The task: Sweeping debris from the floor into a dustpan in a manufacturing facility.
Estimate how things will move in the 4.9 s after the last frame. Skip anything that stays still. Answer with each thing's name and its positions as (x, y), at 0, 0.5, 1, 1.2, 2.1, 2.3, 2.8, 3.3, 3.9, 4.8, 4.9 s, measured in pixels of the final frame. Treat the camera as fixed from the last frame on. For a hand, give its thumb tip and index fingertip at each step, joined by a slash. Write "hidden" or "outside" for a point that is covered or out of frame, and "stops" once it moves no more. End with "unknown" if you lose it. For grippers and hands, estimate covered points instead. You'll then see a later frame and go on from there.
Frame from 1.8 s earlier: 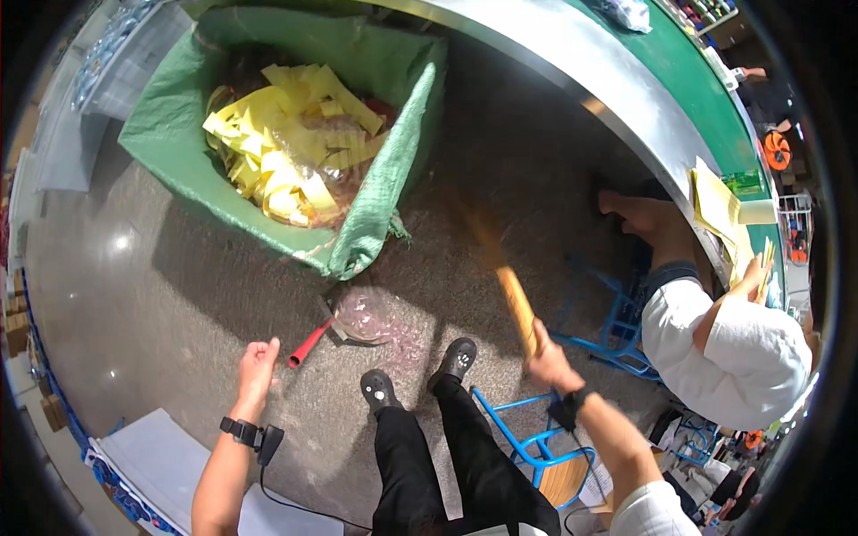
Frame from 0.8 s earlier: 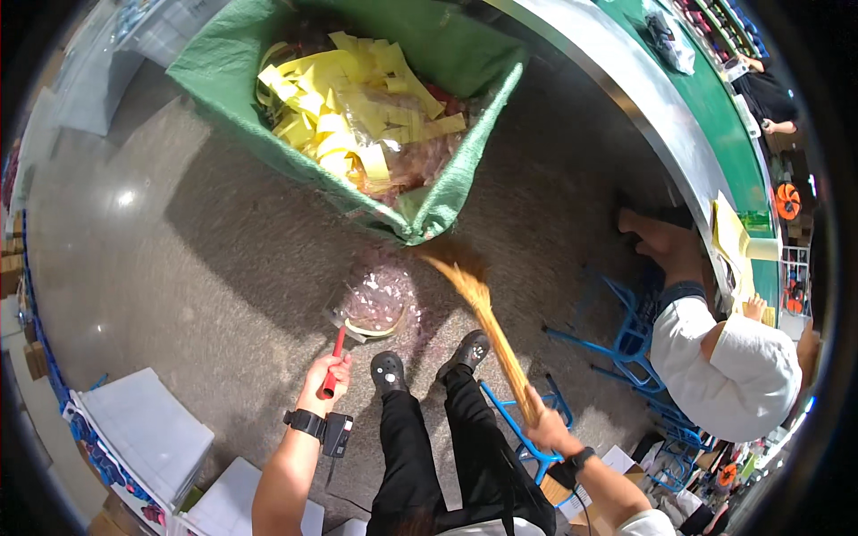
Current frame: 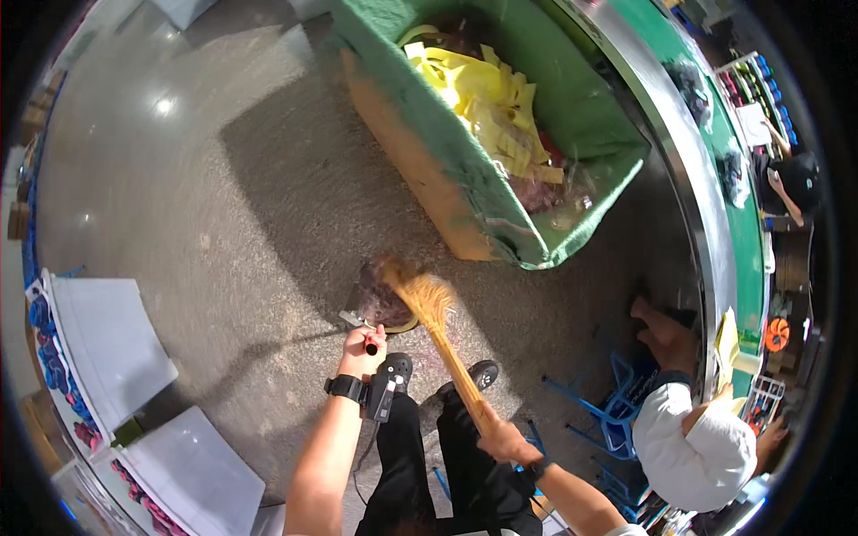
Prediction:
straw broom: (440, 338) (367, 185) (421, 331) (446, 329) (502, 421) (441, 406) (353, 411) (330, 436) (635, 290) (611, 288) (613, 289)
metal dustpan with red handle: (375, 308) (352, 319) (342, 325) (359, 316) (388, 353) (398, 358) (351, 365) (294, 454) (701, 83) (611, 21) (615, 18)
pile of pink plastic scraps: (382, 288) (364, 297) (359, 308) (388, 314) (388, 314) (409, 345) hidden hidden hidden hidden hidden
left hand: (372, 329)/(375, 325) (355, 350)/(354, 340) (356, 353)/(362, 352) (351, 370)/(351, 377) (356, 375)/(359, 380) (376, 380)/(380, 387) (340, 393)/(343, 400) (269, 477)/(287, 484) (693, 196)/(697, 215) (504, 166)/(501, 106) (504, 167)/(500, 103)
right hand: (483, 443)/(489, 402) (424, 255)/(418, 224) (494, 427)/(494, 387) (497, 448)/(500, 410) (472, 484)/(488, 464) (398, 479)/(422, 457) (349, 509)/(367, 475) outside/(413, 508) (526, 522)/(562, 424) (551, 477)/(577, 406) (552, 478)/(578, 407)

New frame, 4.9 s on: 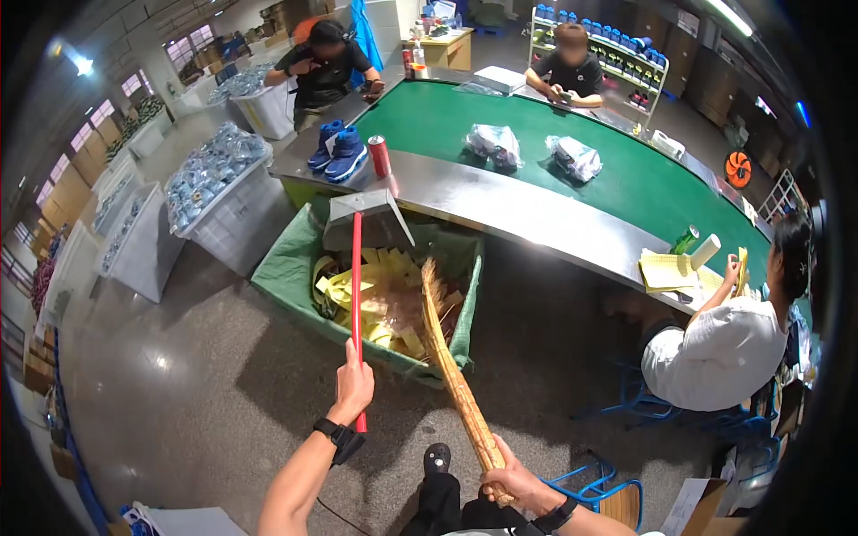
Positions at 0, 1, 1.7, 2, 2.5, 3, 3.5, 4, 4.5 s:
straw broom: (450, 373) (379, 321) (362, 305) (371, 311) (405, 346) (366, 356) (309, 434) (275, 402) (384, 440)
metal dustpan with red handle: (362, 239) (253, 436) (262, 426) (271, 418) (294, 444) (295, 461) (283, 470) (281, 467) (282, 462)
left hand: (361, 362)/(344, 337) (287, 520)/(292, 530) (281, 503)/(282, 509) (291, 496)/(291, 501) (311, 519)/(313, 524) (305, 529)/(307, 532) (291, 530)/(293, 529) (283, 535)/(286, 530) (267, 530)/(272, 524)
right hand: (481, 479)/(491, 436) (450, 369)/(436, 340) (412, 318)/(392, 300) (472, 361)/(451, 327) (508, 414)/(494, 373) (521, 492)/(501, 442) (350, 476)/(351, 457) (318, 433)/(323, 427) (412, 504)/(424, 498)

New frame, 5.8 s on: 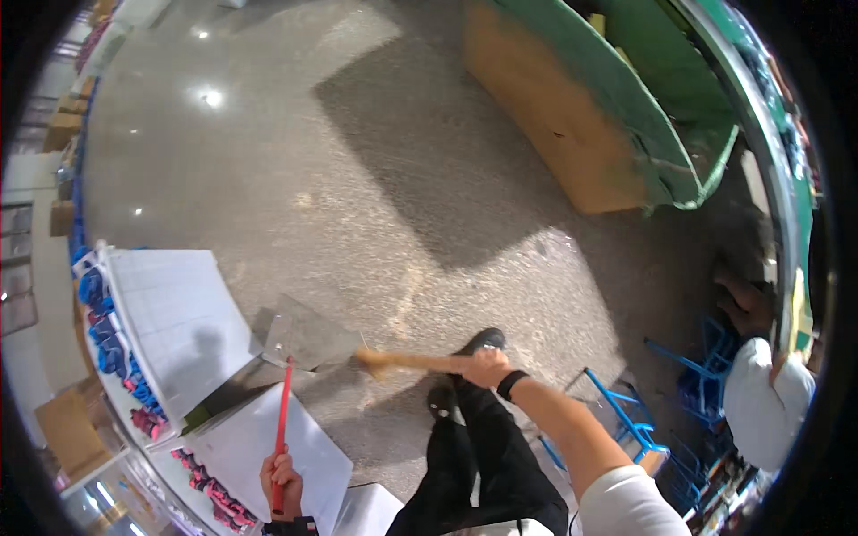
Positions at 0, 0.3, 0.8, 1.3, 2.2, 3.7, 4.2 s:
straw broom: (416, 362) (503, 292) (520, 194) (557, 277) (672, 281) (551, 302) (613, 323)
metal dustpan with red handle: (306, 342) (333, 334) (385, 202) (462, 159) (568, 244) (574, 263) (565, 243)
left hand: (271, 452)/(281, 445) (282, 444)/(296, 437) (292, 331)/(311, 323) (348, 229)/(367, 228) (509, 261)/(511, 267) (541, 231)/(535, 233) (527, 217)/(514, 218)
right hand: (470, 372)/(472, 364) (558, 386)/(566, 366) (549, 279)/(551, 269) (551, 381)/(554, 375) (642, 337)/(653, 334) (492, 408)/(520, 383) (559, 378)/(574, 372)

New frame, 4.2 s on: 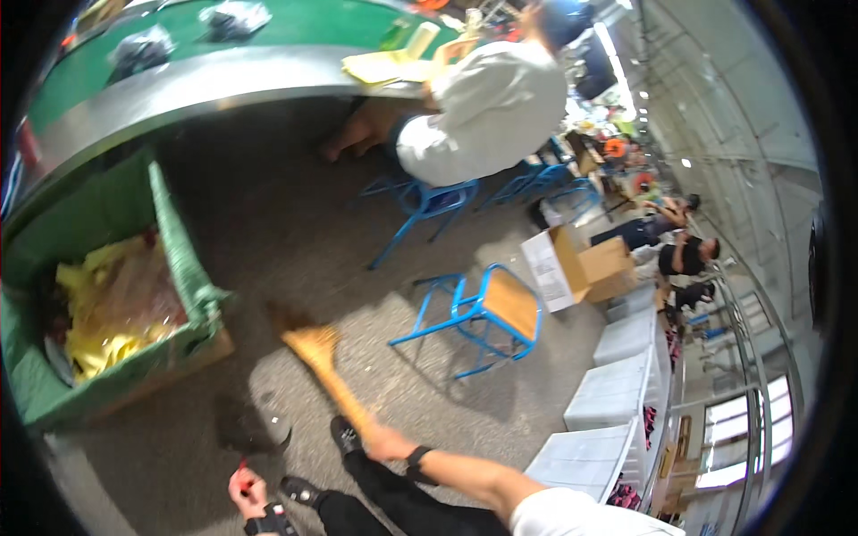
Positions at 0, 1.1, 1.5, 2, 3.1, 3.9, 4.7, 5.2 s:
straw broom: (330, 378) (97, 516) (159, 376) (150, 328) (553, 448) (574, 401) (581, 341) (557, 288)
metal dustpan with red handle: (252, 429) hidden (44, 299) (26, 246) (390, 262) (468, 400) (508, 396) (533, 366)
right hand: (375, 448)/(373, 424) outside/(310, 525) (390, 511)/(325, 469) (404, 525)/(339, 468) (604, 492)/(577, 476) (567, 421)/(568, 423) (585, 372)/(584, 367) (582, 324)/(574, 316)

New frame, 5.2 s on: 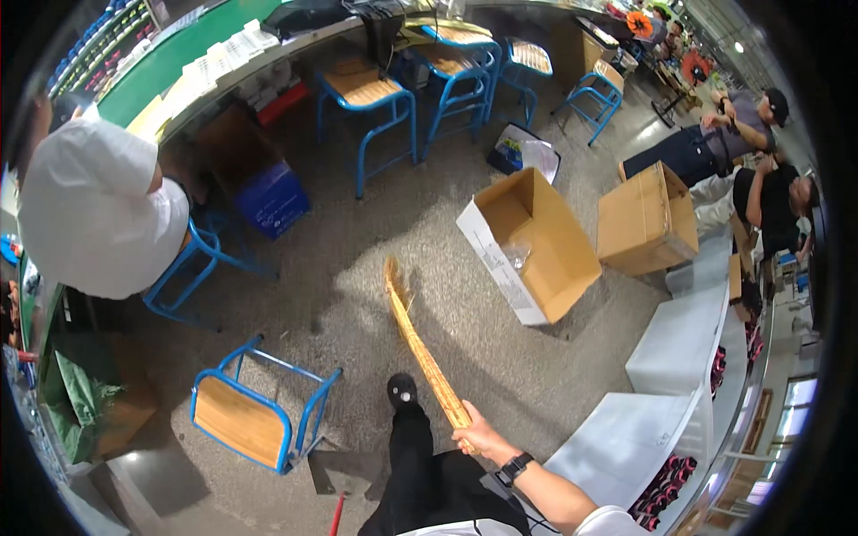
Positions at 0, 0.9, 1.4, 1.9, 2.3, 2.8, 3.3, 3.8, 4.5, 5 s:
straw broom: (418, 348) (498, 157) (464, 191) (426, 178) (418, 220) (385, 246) (320, 234) (393, 203) (467, 160) (428, 128)
metal dustpan with red handle: (345, 476) (376, 417) (391, 359) (388, 336) (374, 332) (366, 334) stops
blue metal stool with wooden seat: (362, 105) (362, 105) (362, 105) (362, 105) (362, 105) (362, 105) (362, 105) (362, 105) (361, 98) (337, 146)
left hand: outside (390, 473)/(398, 480) (403, 407)/(409, 413) (394, 380)/(403, 375) (385, 371)/(391, 367) (357, 354)/(362, 351) (353, 350)/(359, 347) (336, 364)/(346, 346) (352, 112)/(352, 116) (323, 173)/(324, 178)
right hand: (455, 431)/(462, 400) (531, 198)/(524, 176) (504, 238)/(495, 218) (466, 224)/(458, 201) (512, 245)/(490, 226) (485, 252)/(457, 239) (396, 243)/(380, 238) (489, 212)/(463, 202) (551, 170)/(538, 166) (494, 148)/(481, 138)

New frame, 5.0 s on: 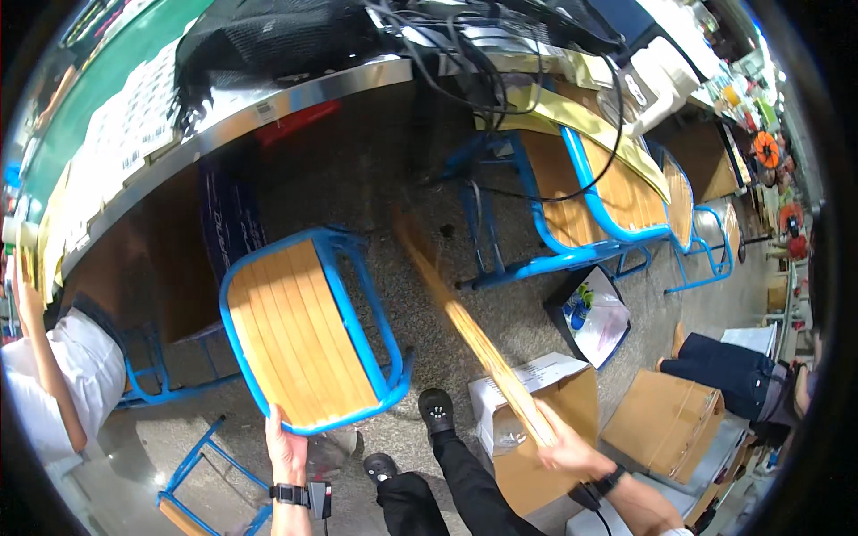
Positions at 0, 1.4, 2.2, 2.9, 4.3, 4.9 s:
straw broom: (472, 332) (549, 380) (336, 485) (268, 492) (306, 491) (339, 533)
metal dustpan with red handle: (332, 452) (332, 452) (332, 452) (331, 455) (350, 450) (347, 469)
blue metal stool with wooden seat: (311, 332) (315, 281) (324, 279) stops
left hand: (274, 407)/(281, 390) (265, 350)/(280, 333) outside outside (321, 534)/(322, 535) outside
right hand: (537, 451)/(537, 401) (586, 484)/(593, 445) outside/(417, 531) outside/(333, 519) (392, 530)/(355, 503) outside

